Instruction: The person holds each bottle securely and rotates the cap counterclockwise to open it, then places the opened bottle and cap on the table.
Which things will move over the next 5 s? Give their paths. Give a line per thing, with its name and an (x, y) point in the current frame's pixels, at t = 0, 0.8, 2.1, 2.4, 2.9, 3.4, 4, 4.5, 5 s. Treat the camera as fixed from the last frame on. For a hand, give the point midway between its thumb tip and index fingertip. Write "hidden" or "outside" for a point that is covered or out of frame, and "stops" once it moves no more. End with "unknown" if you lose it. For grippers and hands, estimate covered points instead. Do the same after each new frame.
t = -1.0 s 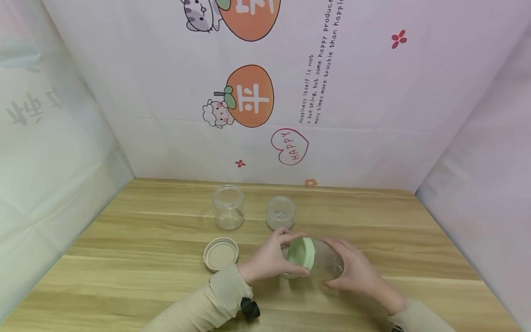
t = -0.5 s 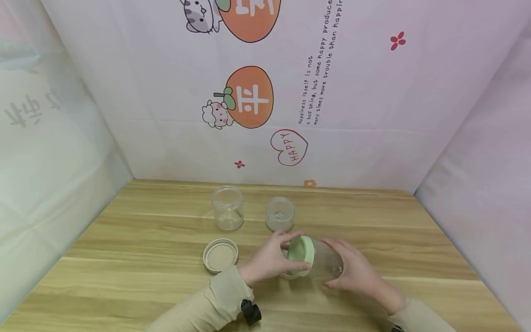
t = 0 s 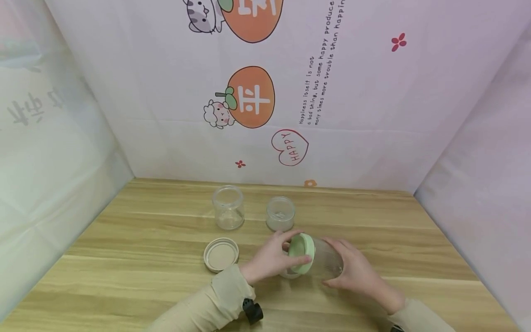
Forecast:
left hand: (314, 246) (315, 257) (313, 255) (315, 250) (310, 242) (314, 253) (311, 260) (311, 259) (312, 256)

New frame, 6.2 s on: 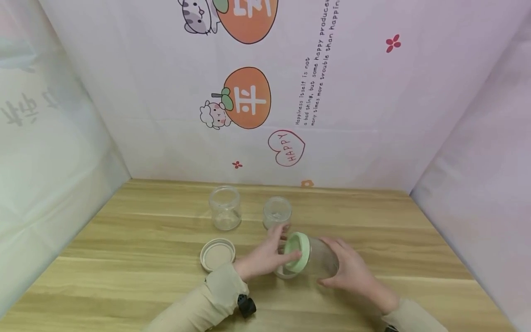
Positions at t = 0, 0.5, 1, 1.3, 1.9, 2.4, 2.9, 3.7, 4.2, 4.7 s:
left hand: (303, 239) (311, 260) (307, 260) (308, 259) (309, 255) (311, 252) (310, 249) (315, 254) (315, 267) (311, 258)

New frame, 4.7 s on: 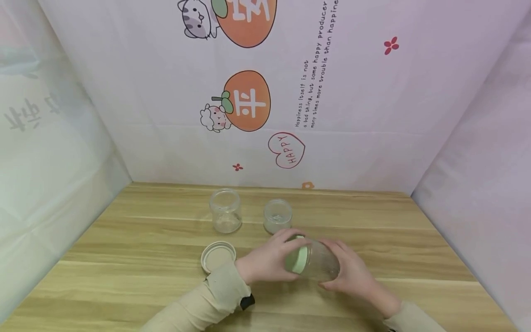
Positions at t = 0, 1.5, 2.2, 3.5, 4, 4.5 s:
light green jar lid: (295, 255) (347, 265) (355, 264) (349, 265) stops
large clear jar: (319, 260) (401, 236) (410, 241) (402, 241) (398, 232) (369, 217)
left hand: (311, 260) (360, 266) (369, 263) (359, 262) (347, 248) (293, 245)
right hand: (324, 263) (407, 244) (414, 245) (407, 249) (398, 235) (368, 216)

